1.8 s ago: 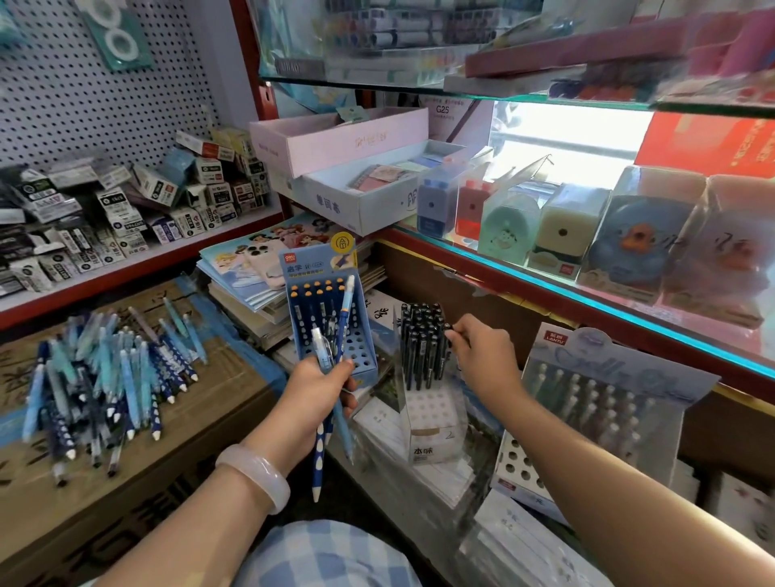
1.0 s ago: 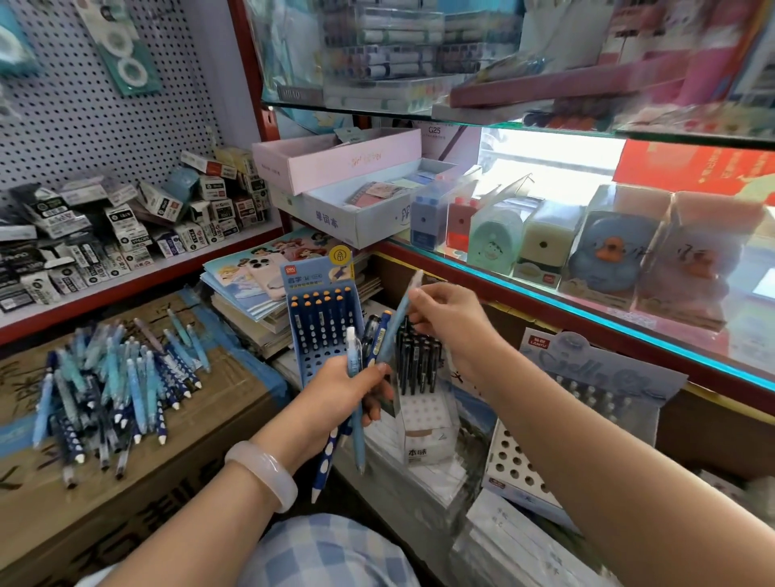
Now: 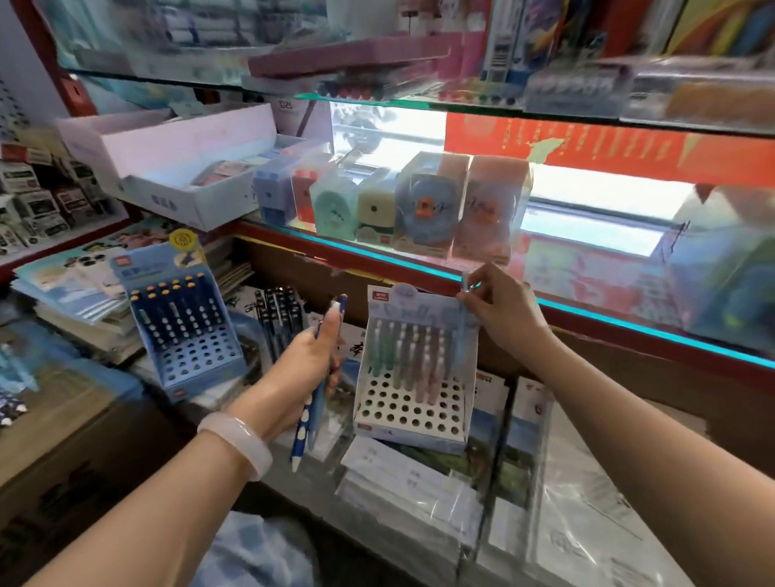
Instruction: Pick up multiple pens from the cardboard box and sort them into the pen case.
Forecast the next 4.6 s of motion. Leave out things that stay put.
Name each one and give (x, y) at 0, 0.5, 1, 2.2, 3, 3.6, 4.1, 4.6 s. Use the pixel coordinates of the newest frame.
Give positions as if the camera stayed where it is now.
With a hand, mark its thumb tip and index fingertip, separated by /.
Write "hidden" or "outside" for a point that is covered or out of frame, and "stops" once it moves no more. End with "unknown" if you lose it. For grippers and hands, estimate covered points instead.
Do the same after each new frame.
bunch of blue and black pens: (320, 375) (338, 378) (343, 383) (356, 396) (324, 391) (328, 391) (336, 393) (320, 393)
light blue gel pen: (460, 327) (467, 350) (465, 356) hidden (455, 352) (455, 352) hidden hidden
light blue gel pen: hidden hidden hidden (371, 379) (481, 335) (464, 353) (455, 365) hidden
left hand: (342, 302)/(346, 341) (360, 326)/(365, 344) (367, 332)/(370, 349) (389, 353)/(390, 359) (339, 340)/(347, 359) (347, 343)/(354, 362) (359, 344)/(363, 366) (353, 346)/(358, 352)
right hand: (459, 290)/(467, 284) (472, 330)/(477, 330) (470, 341)/(470, 339) (417, 341)/(408, 353) (504, 306)/(501, 308) (471, 339)/(470, 338) (456, 358)/(457, 359) (360, 315)/(353, 328)

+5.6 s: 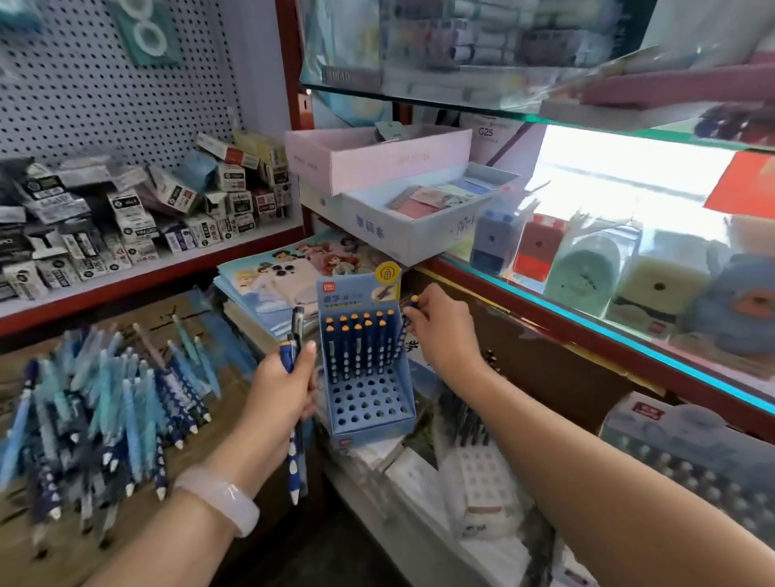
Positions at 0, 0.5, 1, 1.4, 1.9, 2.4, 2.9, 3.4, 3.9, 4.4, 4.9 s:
bunch of blue and black pens: (294, 405) (309, 408) (307, 417) (337, 441) (394, 468) (374, 491) (408, 495) (397, 489) (368, 472) (378, 471) (390, 450)
navy pencil with white dots: (403, 333) (393, 346) (381, 344) hidden hidden hidden hidden hidden hidden hidden hidden
black gel pen: hidden hidden hidden (373, 368) (515, 411) (480, 419) hidden hidden hidden hidden hidden
black gel pen: hidden hidden hidden hidden hidden (397, 420) (434, 424) (525, 406) (492, 419) (477, 429) hidden
navy pencil with white dots: hidden hidden hidden hidden hidden hidden hidden (397, 489) (368, 472) (378, 471) (390, 450)
left hand: (310, 341)/(310, 364) (318, 350)/(319, 369) (319, 354)/(333, 369) (347, 359)/(369, 373) (398, 402)/(398, 401) (401, 416)/(410, 424) (429, 425)/(441, 426) (411, 402)/(434, 415) (357, 407)/(380, 416) (385, 415)/(405, 410) (391, 419)/(402, 417)
right hand: (408, 303)/(417, 309) (393, 326)/(401, 331) (374, 324)/(384, 340) (389, 315)/(382, 334) (527, 363)/(523, 372) (474, 396)/(480, 410) (482, 381)/(472, 390) (555, 346)/(549, 349) (495, 383)/(495, 389) (474, 406)/(483, 423) (415, 377)/(407, 376)

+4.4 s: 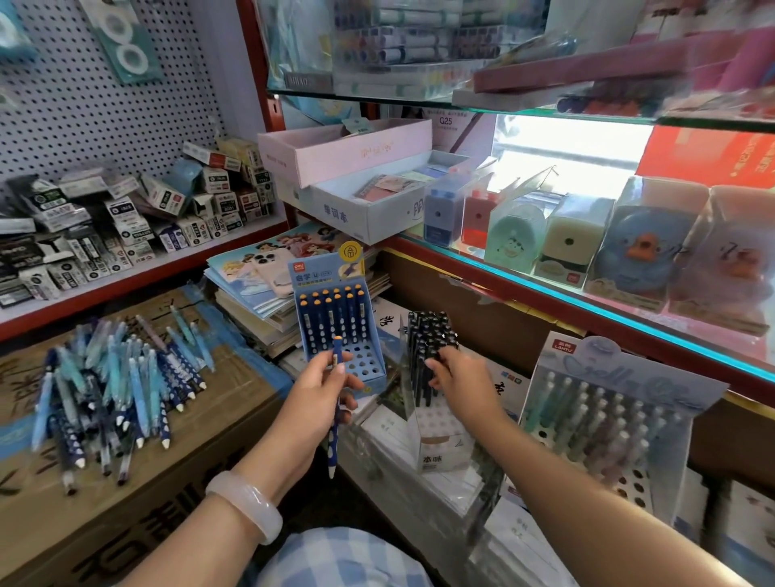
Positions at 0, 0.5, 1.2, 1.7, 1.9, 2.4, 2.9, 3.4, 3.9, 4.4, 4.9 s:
bunch of blue and black pens: (335, 405) (342, 387) hidden hidden hidden hidden hidden hidden hidden hidden hidden
navy pencil with white dots: (335, 405) (342, 387) (315, 311) (310, 325) (309, 335) hidden hidden hidden hidden hidden hidden
bunch of teal, blue and black pens: (57, 393) (57, 393) (57, 393) (57, 393) (57, 393) (57, 393) (57, 393) (56, 388) (31, 406) outside outside
mint green gel pen: hidden hidden hidden hidden hidden hidden hidden hidden (38, 365) outside outside
left hand: (340, 362)/(357, 357) (344, 364)/(351, 360) (207, 383)/(207, 356) (202, 396)/(203, 374) (207, 397)/(209, 374) (151, 370)/(152, 350) (30, 401)/(14, 395) (82, 374)/(63, 384) (43, 394)/(31, 394) outside outside
right hand: (426, 358)/(435, 372) (358, 326)/(355, 329) (319, 285)/(319, 286) (309, 305)/(314, 305) (306, 317)/(313, 319) (247, 295)/(256, 294) (132, 375)/(139, 369) (165, 354)/(170, 345) (163, 342)/(166, 338) (156, 343)/(162, 341) (120, 364)/(124, 367)

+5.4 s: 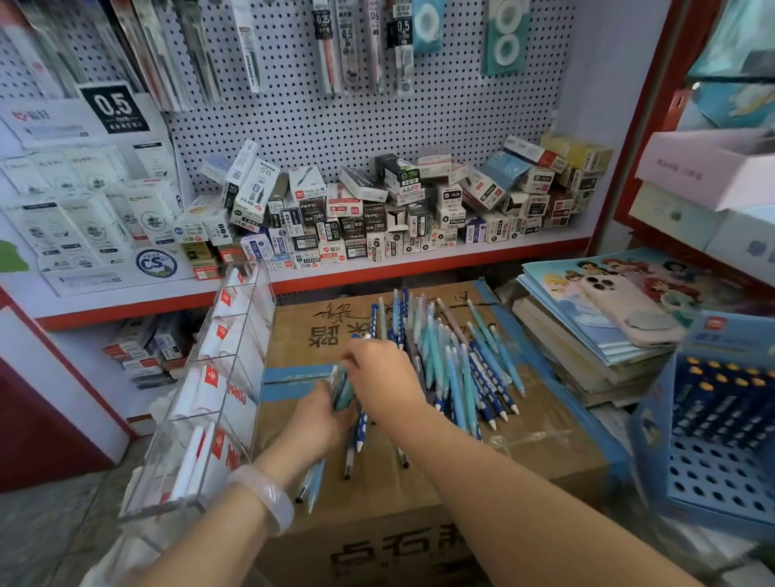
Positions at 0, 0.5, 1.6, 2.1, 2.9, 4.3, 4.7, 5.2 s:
bunch of teal, blue and black pens: (327, 430) (393, 354) outside outside outside outside outside outside
mint green gel pen: (344, 393) (446, 317) hidden hidden outside outside outside hidden
navy pencil with white dots: hidden (376, 290) outside outside outside stops
left hand: (355, 398)/(346, 392) (413, 329)/(410, 339) outside outside outside outside outside outside
right hand: (348, 353)/(346, 351) (486, 349)/(475, 350) unknown

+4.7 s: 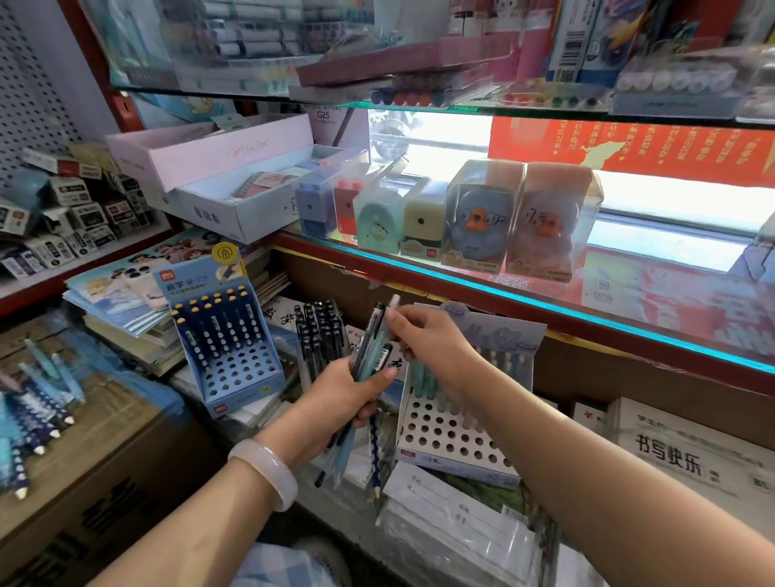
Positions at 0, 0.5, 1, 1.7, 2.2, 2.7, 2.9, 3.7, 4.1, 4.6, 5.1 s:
bunch of teal, blue and black pens: (355, 387) (305, 404) (310, 405) (314, 402) (320, 394) (341, 393) (346, 380) (364, 392) (366, 394) (360, 393) (370, 411)
mint green gel pen: (377, 345) (436, 362) (419, 380) (418, 387) hidden hidden hidden (426, 386) stops
light blue gel pen: hidden hidden hidden (324, 438) (336, 409) (360, 412) (367, 412) (526, 386) (516, 392) stops
pale grey gel pen: hidden hidden hidden hidden (317, 410) (333, 412) (339, 413) (364, 417) (367, 419) (361, 421) (369, 434)
left hand: (398, 368)/(380, 377) (332, 375)/(329, 380) (339, 370)/(335, 375) (329, 355)/(334, 374) (325, 345)/(333, 346) (349, 350)/(353, 350) (356, 346)/(360, 349) (373, 349)/(379, 359) (377, 353)/(382, 365) (374, 354)/(378, 365) (388, 371)/(404, 370)
right hand: (384, 305)/(375, 323) (434, 336)/(438, 329) (419, 356)/(424, 356) (419, 371)/(424, 365) (350, 382)/(335, 399) (348, 390)/(346, 376) (360, 399)/(352, 365) (524, 388)/(527, 378) (519, 386)/(522, 382) (517, 376)/(521, 374) (518, 382)/(520, 387)

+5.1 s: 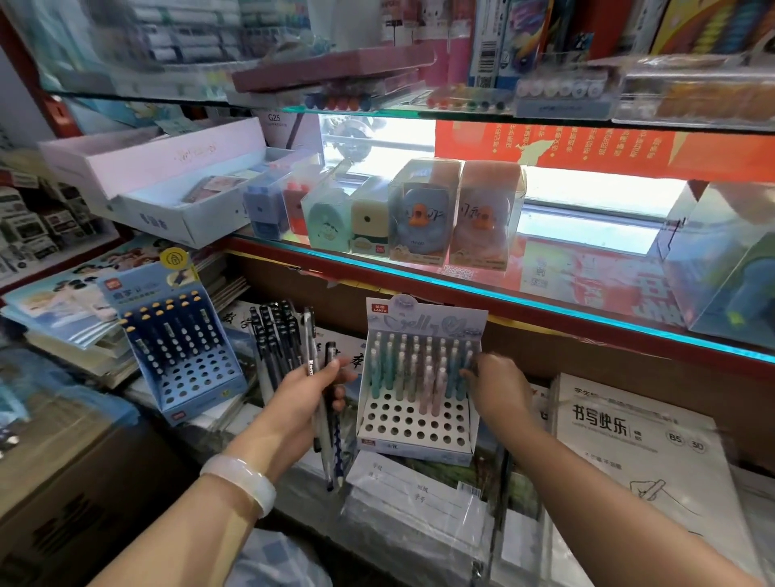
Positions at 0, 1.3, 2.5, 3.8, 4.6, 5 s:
bunch of teal, blue and black pens: (322, 402) (189, 396) (209, 394) hidden hidden hidden
black gel pen: (331, 393) (300, 329) hidden hidden hidden hidden
black gel pen: hidden (187, 349) (218, 354) (289, 349) (294, 358) (294, 358)
pale grey gel pen: (322, 424) (191, 419) (208, 416) (200, 426) (199, 426) (186, 439)
left hand: (339, 362)/(355, 361) (206, 355)/(220, 373) (244, 365)/(250, 374) (215, 389)/(232, 395) (212, 391)/(228, 395) (199, 400)/(219, 400)
right hand: (465, 365)/(468, 370) (304, 302)/(308, 303) (215, 326)/(218, 340) (293, 330)/(299, 332) (315, 351)/(321, 354) (336, 450)/(348, 440)

